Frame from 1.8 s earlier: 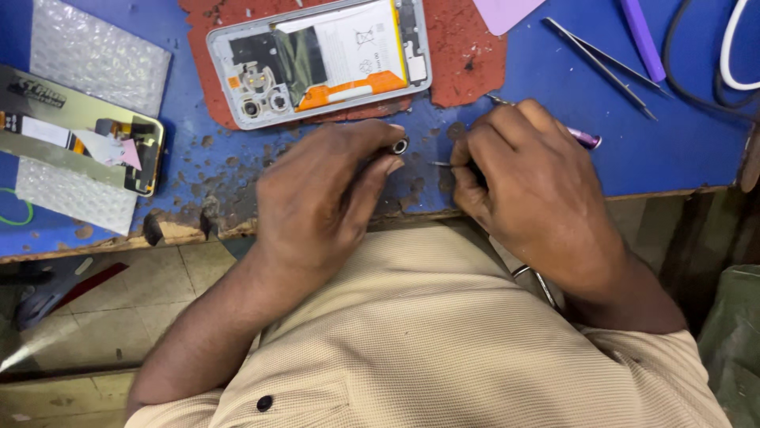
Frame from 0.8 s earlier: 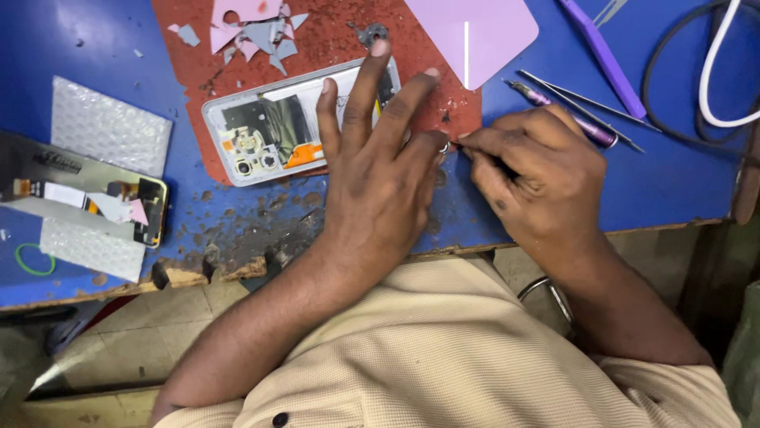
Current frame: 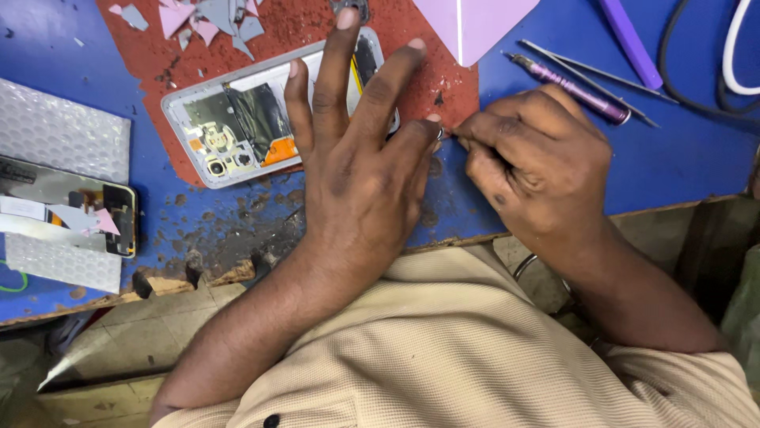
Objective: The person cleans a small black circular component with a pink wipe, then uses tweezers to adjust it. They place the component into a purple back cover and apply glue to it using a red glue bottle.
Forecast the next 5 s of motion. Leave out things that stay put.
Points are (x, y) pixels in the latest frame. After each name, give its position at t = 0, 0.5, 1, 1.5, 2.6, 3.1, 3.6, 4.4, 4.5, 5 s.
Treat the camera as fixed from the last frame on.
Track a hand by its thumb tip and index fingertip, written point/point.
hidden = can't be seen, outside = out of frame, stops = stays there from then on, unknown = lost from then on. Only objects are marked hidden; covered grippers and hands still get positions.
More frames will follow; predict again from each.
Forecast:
left hand: (424, 142)/(419, 143) (434, 142)/(420, 140) (432, 145)/(422, 143) (435, 145)/(432, 121) (431, 146)/(423, 139) (426, 149)/(418, 145) (427, 148)/(420, 145) (423, 148)/(430, 132) stops
right hand: (468, 140)/(465, 118) (472, 140)/(467, 123) (472, 142)/(466, 123) (479, 133)/(479, 120) (468, 142)/(469, 129) stops

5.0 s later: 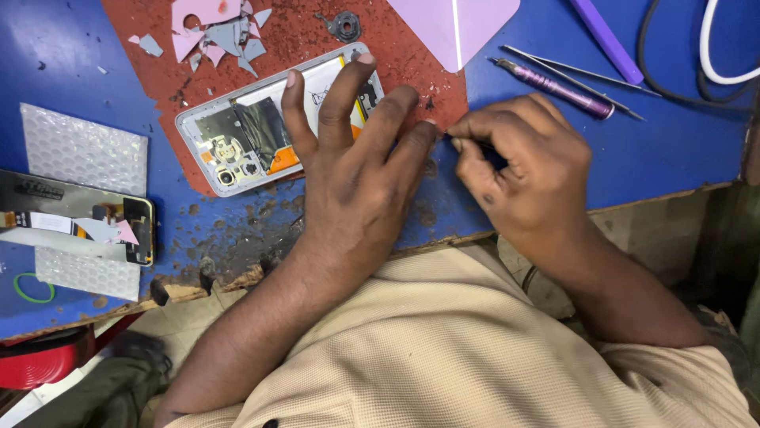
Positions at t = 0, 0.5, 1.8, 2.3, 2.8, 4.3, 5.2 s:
thin metal blade: (446, 137) hidden (449, 135) (450, 137) (451, 131) hidden (507, 136)
pink-purple phone back cover: (456, 24) (456, 24) (456, 24) (456, 24) (456, 24) (456, 24) outside
left hand: (417, 145)/(416, 135) (417, 147)/(414, 132) (421, 154)/(427, 126) (422, 153)/(426, 129) (428, 148)/(432, 119) (408, 136)/(402, 138) (306, 150)/(321, 140)
right hand: (460, 143)/(460, 130) (464, 146)/(462, 135) (466, 142)/(467, 132) (466, 143)/(468, 135) (467, 133)/(471, 127) (433, 166)/(455, 116) outside

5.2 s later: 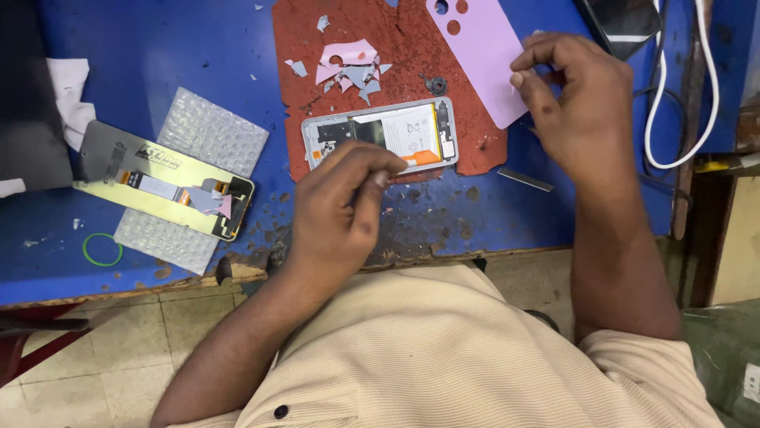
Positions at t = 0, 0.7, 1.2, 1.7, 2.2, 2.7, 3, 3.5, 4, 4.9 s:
small black camera lens with silver rim: hidden hidden hidden (392, 158) (406, 171) (380, 148) (379, 164) (374, 169) (376, 166) (380, 175)
pink-purple phone back cover: (484, 53) (489, 49) (363, 146) (394, 175) (401, 182) (387, 186) (383, 196) (382, 201) (387, 194) (383, 210)
left hand: (380, 173)/(396, 166) (396, 168)/(398, 133) (382, 151)/(393, 94) (409, 194)/(412, 169) (410, 206)/(413, 183) (401, 196)/(399, 156) (374, 176)/(367, 147) (364, 166)/(360, 158) (373, 175)/(369, 158) (374, 183)/(376, 171)
right hand: (515, 81)/(519, 65) (513, 73)/(516, 66) (425, 196)/(424, 182) (400, 161)/(408, 151) (409, 172)/(449, 95) (431, 164)/(435, 114) (420, 191)/(422, 155) (416, 190)/(416, 157) (417, 177)/(433, 146) (402, 182)/(391, 164)

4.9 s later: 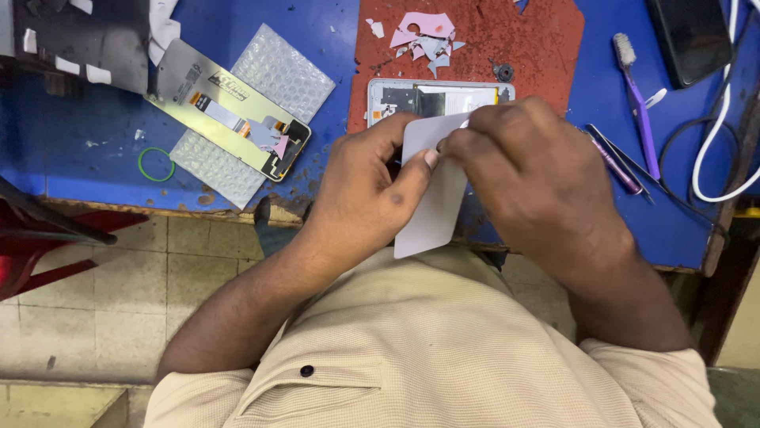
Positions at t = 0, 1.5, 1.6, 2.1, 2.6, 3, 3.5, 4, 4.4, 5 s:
small black camera lens with silver rim: (439, 147) (451, 161) (449, 161) (426, 127) (406, 124) (377, 162) hidden hidden hidden (388, 123)
pink-purple phone back cover: (432, 184) (448, 186) (447, 186) (429, 163) (420, 168) (405, 174) (422, 134) (423, 136) (421, 132) (426, 128)
left hand: (429, 156)/(431, 146) (441, 166)/(437, 157) (439, 166)/(434, 160) (419, 136)/(413, 112) (410, 130)/(404, 115) (329, 141)/(370, 77) (383, 123)/(382, 130) (387, 130)/(378, 141) (386, 126)/(381, 135) (352, 104)/(375, 124)
right hand: (461, 156)/(459, 133) (462, 163)/(493, 126) (460, 163)/(491, 129) (453, 178)/(461, 139) (472, 198)/(440, 170) (431, 239)/(435, 177) (436, 187)/(451, 145) (442, 188)/(448, 148) (441, 185)/(446, 144) (442, 187)/(454, 141)

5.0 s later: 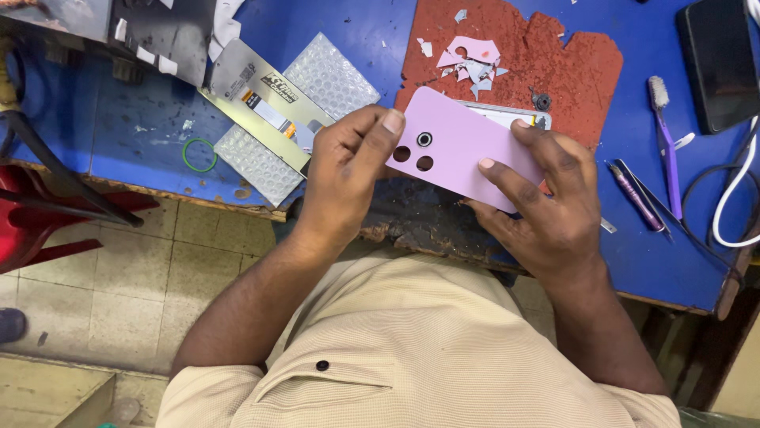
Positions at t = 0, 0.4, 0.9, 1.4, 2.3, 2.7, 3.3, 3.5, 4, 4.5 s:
small black camera lens with silver rim: (424, 139) (426, 140) (429, 141) hidden hidden hidden (582, 31) (582, 31) hidden hidden
pink-purple phone back cover: (465, 149) (457, 151) (470, 152) (532, 121) (627, 95) (608, 90) stops
red needle-tipped glue tool: hidden hidden hidden hidden hidden hidden outside outside (216, 396) (604, 241)
left hand: (395, 119)/(412, 139) (423, 139)/(418, 150) (395, 134)/(410, 142) (277, 150)/(281, 157) (193, 191)/(228, 177) (200, 189)/(232, 179) (72, 265)/(160, 213) outside/(41, 381) outside/(244, 390) (533, 123)/(550, 106)
right hand: (466, 205)/(486, 163) (461, 206)/(480, 166) (470, 204)/(490, 165) (530, 199)/(564, 149) (643, 114)/(654, 69) (621, 106)/(646, 64) (536, 163)/(554, 133) (493, 182)/(503, 156) (425, 296)/(414, 254) (588, 262)/(565, 211)

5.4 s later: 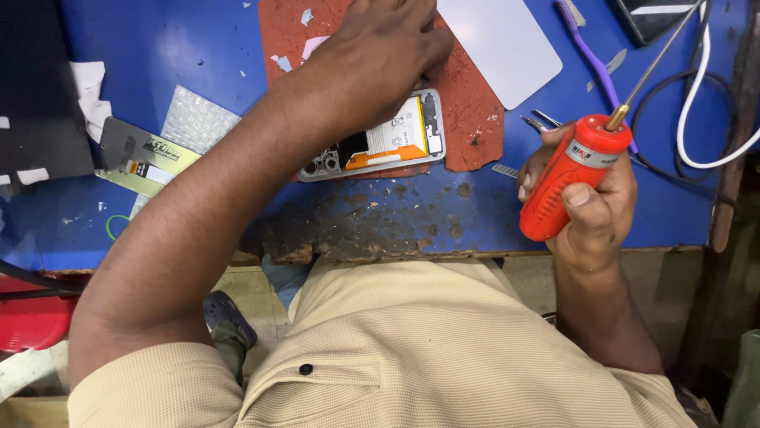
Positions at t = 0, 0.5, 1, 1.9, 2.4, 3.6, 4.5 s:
red needle-tipped glue tool: (572, 178) (564, 174) (530, 171) (451, 196) (451, 208) (456, 205) (460, 208)
black camera ring with ragged adhesive: hidden hidden (393, 116) (362, 182) (369, 202) (371, 187) (374, 188)
left hand: (425, 72)/(426, 63) (430, 60)/(439, 45) (393, 127)/(395, 96) (363, 194)/(367, 163) (372, 208)/(379, 189) (369, 202)/(378, 166) (375, 206)/(382, 165)
right hand: (573, 189)/(557, 143) (569, 182)/(555, 137) (510, 185)/(537, 124) (458, 195)/(461, 160) (457, 208)/(463, 175) (460, 209)/(465, 174) (464, 206)/(468, 173)

